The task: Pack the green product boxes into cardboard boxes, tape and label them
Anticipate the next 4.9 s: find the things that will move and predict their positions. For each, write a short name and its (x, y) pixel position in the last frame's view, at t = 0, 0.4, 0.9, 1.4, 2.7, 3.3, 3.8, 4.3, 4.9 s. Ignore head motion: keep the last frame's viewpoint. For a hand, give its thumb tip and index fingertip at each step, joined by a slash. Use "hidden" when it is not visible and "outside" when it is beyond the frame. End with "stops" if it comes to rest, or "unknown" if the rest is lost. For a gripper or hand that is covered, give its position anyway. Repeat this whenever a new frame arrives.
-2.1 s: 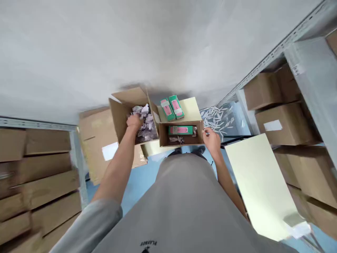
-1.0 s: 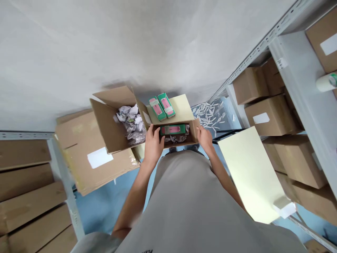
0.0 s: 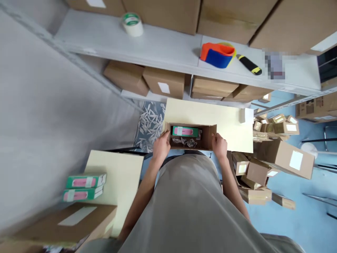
small cardboard box: (191, 137) (200, 127) (199, 127) (199, 127) stops
orange and blue tape dispenser: (217, 55) (217, 55) (217, 55) (217, 55) (217, 55) (215, 52) (210, 116) (207, 130) (211, 136)
left hand: (165, 140)/(171, 130) (179, 127)/(183, 118) (194, 136)/(185, 118) (195, 136)/(184, 117) (186, 112)/(186, 111) (210, 77)/(214, 77) (206, 126)/(205, 126) (204, 117)/(202, 120) (208, 126)/(203, 128)
right hand: (213, 135)/(211, 139) (219, 120)/(221, 118) (215, 112)/(213, 117) (218, 119)/(217, 115) (219, 115)/(219, 111) (215, 65)/(218, 55) (208, 124)/(202, 121) (208, 141)/(205, 133) (213, 147)/(210, 139)

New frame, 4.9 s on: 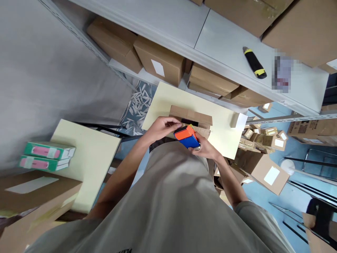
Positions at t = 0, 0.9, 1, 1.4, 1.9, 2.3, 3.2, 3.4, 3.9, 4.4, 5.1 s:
orange and blue tape dispenser: (187, 137) (201, 124) (199, 122) (196, 122) (195, 118) (192, 121) (197, 121) (199, 119) (193, 126) (190, 126) (188, 128)
left hand: (184, 126)/(182, 127) (159, 110)/(159, 114) (159, 110)/(159, 114) (160, 112)/(159, 115) (162, 112)/(160, 117) (160, 112)/(158, 116) (152, 109)/(153, 116) (150, 105)/(151, 112) (161, 110)/(159, 116) (159, 108)/(157, 114) (162, 110)/(160, 114)
right hand: (189, 149)/(188, 140) (200, 129)/(207, 129) (197, 128)/(205, 128) (193, 126)/(201, 128) (191, 122)/(201, 125) (187, 125)/(196, 127) (193, 123)/(206, 128) (195, 121)/(209, 127) (189, 129)/(199, 135) (186, 129)/(195, 134) (184, 129)/(191, 135)

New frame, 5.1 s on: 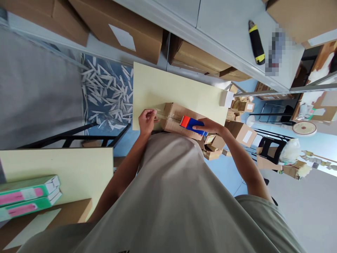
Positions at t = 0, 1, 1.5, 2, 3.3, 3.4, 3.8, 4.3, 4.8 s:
small cardboard box: (183, 121) (193, 122) (190, 120) (189, 119) (188, 118) (189, 111) (183, 98) (178, 97) (178, 97)
orange and blue tape dispenser: (194, 126) (214, 128) (227, 126) (220, 124) (217, 119) (217, 119) (217, 119) (215, 116) (221, 131)
left hand: (157, 109)/(154, 112) (178, 108)/(178, 105) (179, 108)/(176, 104) (179, 108)/(176, 104) (177, 116)/(171, 119) (176, 114)/(172, 114) (167, 111)/(164, 106) (180, 123)/(174, 120) (206, 128)/(199, 124)
right hand: (191, 129)/(196, 130) (208, 132)/(213, 133) (220, 130)/(226, 131) (210, 127)/(211, 126) (204, 118)/(200, 121) (207, 118)/(202, 118) (198, 119)/(194, 116) (207, 120)/(207, 119) (212, 135)/(206, 132)

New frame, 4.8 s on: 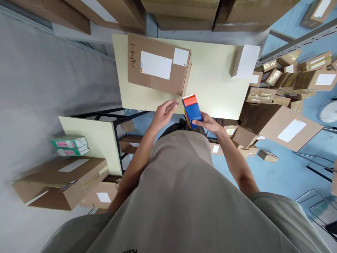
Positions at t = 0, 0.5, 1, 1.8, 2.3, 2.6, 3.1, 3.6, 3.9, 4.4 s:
small cardboard box: (159, 65) (159, 65) (159, 65) (159, 65) (159, 65) (159, 65) (152, 55) (152, 57) (149, 55) (146, 75)
orange and blue tape dispenser: (192, 111) (178, 149) (180, 159) (200, 112) (199, 105) (197, 100) (184, 104) (216, 93) (201, 66) (163, 99)
left hand: (178, 107)/(178, 103) (173, 129)/(176, 132) (179, 141)/(179, 140) (166, 104)/(165, 103) (165, 94)/(166, 91) (169, 91)/(166, 86) (160, 81)/(150, 69) (159, 83)/(147, 69) (154, 83)/(145, 69) (145, 69)/(124, 51)
right hand: (192, 119)/(192, 116) (185, 155)/(181, 144) (187, 162)/(185, 151) (198, 114)/(204, 110) (197, 108)/(202, 105) (196, 106)/(199, 104) (184, 114)/(184, 112) (208, 101)/(213, 99) (196, 74)/(201, 71) (164, 107)/(160, 104)

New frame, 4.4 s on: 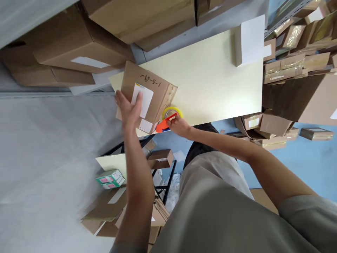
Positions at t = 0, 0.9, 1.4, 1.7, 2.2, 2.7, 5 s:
small cardboard box: (147, 98) (145, 96) (142, 107) (146, 108) (143, 107) (91, 144) (163, 97)
orange and blue tape dispenser: (169, 119) (204, 88) (181, 113) (203, 81) (184, 87) (84, 4) outside
left hand: (143, 96)/(121, 86) (169, 89)/(148, 66) (168, 122)/(168, 102) (170, 124)/(171, 104) (166, 125)/(172, 106) (40, 58)/(59, 43) (125, 93)/(130, 97)
right hand: (173, 124)/(168, 121) (202, 97)/(204, 92) (188, 114)/(182, 113) (204, 89)/(203, 86) (181, 95)/(184, 95) (86, 49)/(100, 21) (204, 96)/(195, 92)

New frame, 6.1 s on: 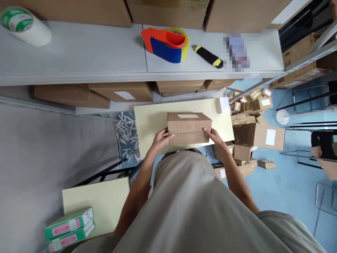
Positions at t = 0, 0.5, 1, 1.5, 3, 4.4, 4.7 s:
small cardboard box: (189, 128) (188, 119) stops
white adhesive label: hidden hidden (222, 104) (222, 104) (226, 95) hidden (237, 86)
left hand: (174, 134)/(173, 129) (175, 135)/(173, 130) (164, 125)/(161, 122) (187, 125)/(182, 122) (221, 110)/(219, 102) stops

